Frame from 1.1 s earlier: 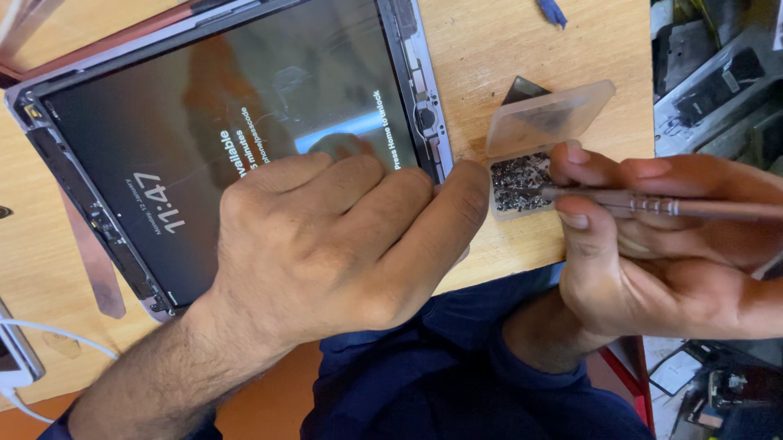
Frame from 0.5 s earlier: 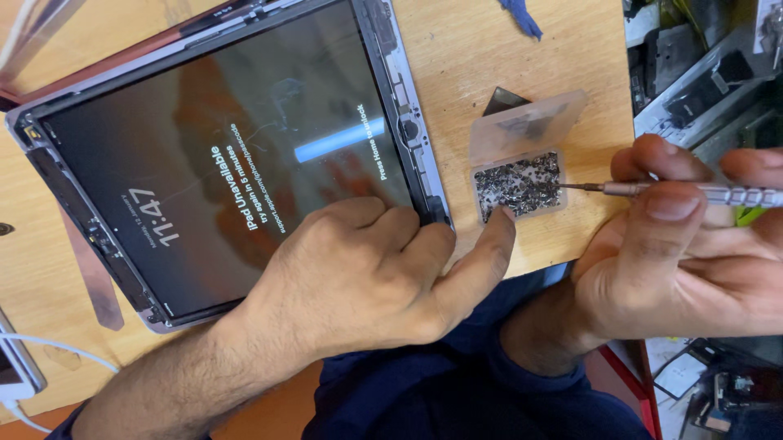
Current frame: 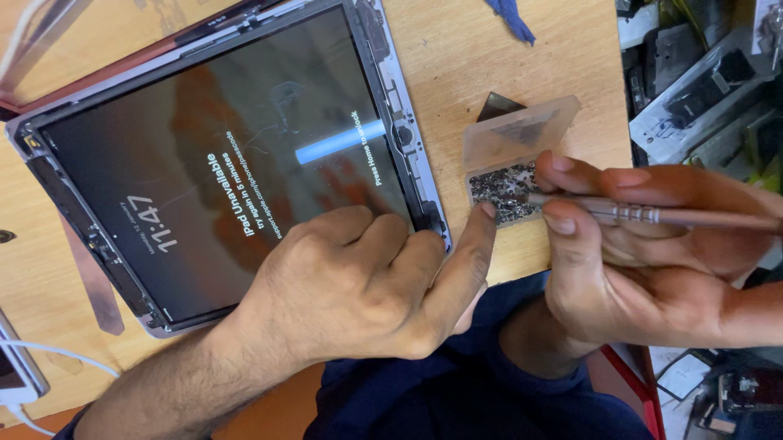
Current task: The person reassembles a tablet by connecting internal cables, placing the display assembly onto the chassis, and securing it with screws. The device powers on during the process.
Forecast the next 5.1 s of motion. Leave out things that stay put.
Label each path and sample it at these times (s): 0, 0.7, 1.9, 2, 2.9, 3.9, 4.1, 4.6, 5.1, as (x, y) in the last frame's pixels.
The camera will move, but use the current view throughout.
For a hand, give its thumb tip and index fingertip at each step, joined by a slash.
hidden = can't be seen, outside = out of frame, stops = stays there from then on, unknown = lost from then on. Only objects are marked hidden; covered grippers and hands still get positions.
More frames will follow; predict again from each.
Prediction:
silver precision screwdriver: (646, 214) (669, 213) (694, 209) (692, 208) (711, 211) (704, 207) (705, 211) (665, 209) (643, 202)
left hand: (463, 249)/(474, 204) (506, 305)/(482, 188) (512, 305)/(477, 194) (511, 306)/(477, 189) (511, 306)/(486, 192) (524, 313)/(507, 190) (526, 307)/(506, 171) (533, 314)/(513, 180) (544, 329)/(489, 232)
right hand: (585, 194)/outside (607, 194)/(643, 177) (651, 177)/(676, 173) (652, 184)/(706, 183) (675, 186)/outside (651, 183)/outside (658, 185)/outside (629, 184)/outside (582, 181)/(746, 185)

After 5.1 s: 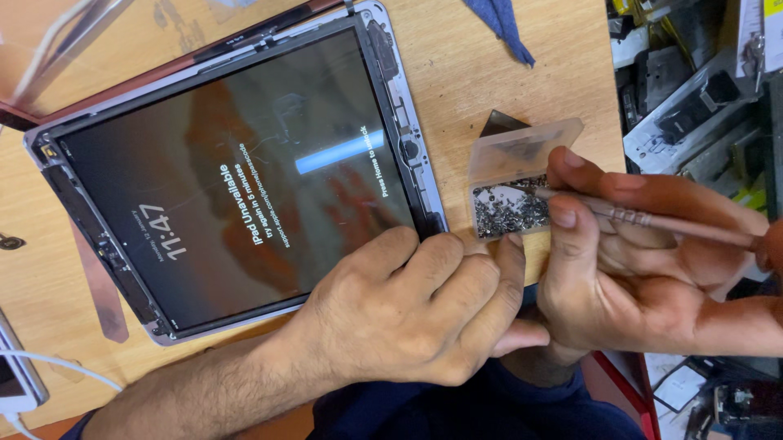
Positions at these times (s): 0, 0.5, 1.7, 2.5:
silver precision screwdriver: (636, 218) (683, 229) (692, 246) (672, 285)
left hand: (546, 337)/(493, 243) (517, 260)/(496, 205) (500, 230)/(515, 211) (486, 226)/(490, 213)
right hand: (579, 197)/(730, 203) (626, 197)/outside (642, 233)/(700, 212) (610, 257)/(705, 242)

